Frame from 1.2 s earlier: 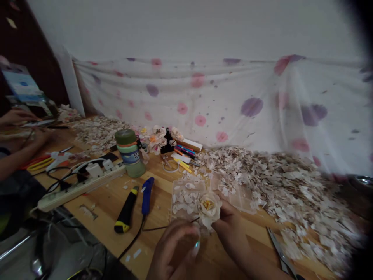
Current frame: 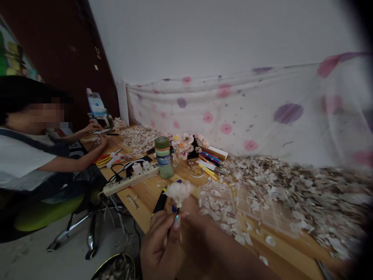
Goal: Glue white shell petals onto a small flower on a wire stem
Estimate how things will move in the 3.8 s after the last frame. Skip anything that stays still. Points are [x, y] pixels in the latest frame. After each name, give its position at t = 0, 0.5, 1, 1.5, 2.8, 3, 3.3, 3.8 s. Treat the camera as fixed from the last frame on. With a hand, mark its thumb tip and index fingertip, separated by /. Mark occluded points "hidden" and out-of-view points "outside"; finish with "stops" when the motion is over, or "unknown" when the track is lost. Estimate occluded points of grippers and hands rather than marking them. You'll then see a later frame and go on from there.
white shell flower on a wire stem: [180, 193] [194, 188] [239, 219] [244, 229] [248, 232] stops
blue hot glue gun: [174, 208] [226, 202] outside outside stops
left hand: [180, 221]/[183, 215] [185, 212]/[190, 213] [228, 218]/[227, 230] [237, 229]/[236, 243] [241, 235]/[242, 250] stops

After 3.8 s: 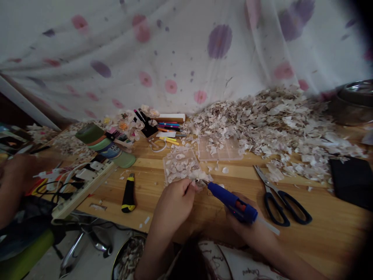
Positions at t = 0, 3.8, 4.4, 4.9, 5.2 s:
white shell flower on a wire stem: [199, 177] [124, 173] [147, 166] stops
blue hot glue gun: [233, 202] [124, 178] stops
left hand: [192, 184]/[197, 193] [118, 185]/[125, 188] [142, 177]/[148, 180] [139, 178]/[145, 182] [138, 177]/[144, 181]
right hand: [227, 209]/[230, 212] [178, 172]/[177, 175] [193, 169]/[192, 171] [184, 181]/[181, 181] [188, 175]/[187, 177]

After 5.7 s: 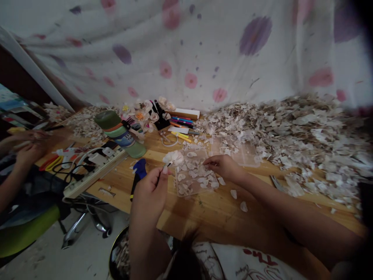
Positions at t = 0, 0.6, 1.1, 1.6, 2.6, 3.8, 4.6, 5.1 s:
white shell flower on a wire stem: [173, 159] [180, 158] [185, 156] [193, 155] [208, 153] [222, 171] [227, 172] [227, 172]
white shell petal: hidden hidden hidden [198, 168] [217, 182] [236, 170] [240, 166] [238, 170]
left hand: [168, 168]/[171, 173] [174, 165]/[177, 173] [179, 167]/[181, 177] unknown
right hand: [207, 166]/[202, 166] [208, 167]/[202, 166] [204, 167]/[197, 166] [202, 173]/[200, 171] [228, 188]/[220, 184] [236, 171]/[235, 173] [242, 165]/[243, 167] [247, 177]/[237, 174]

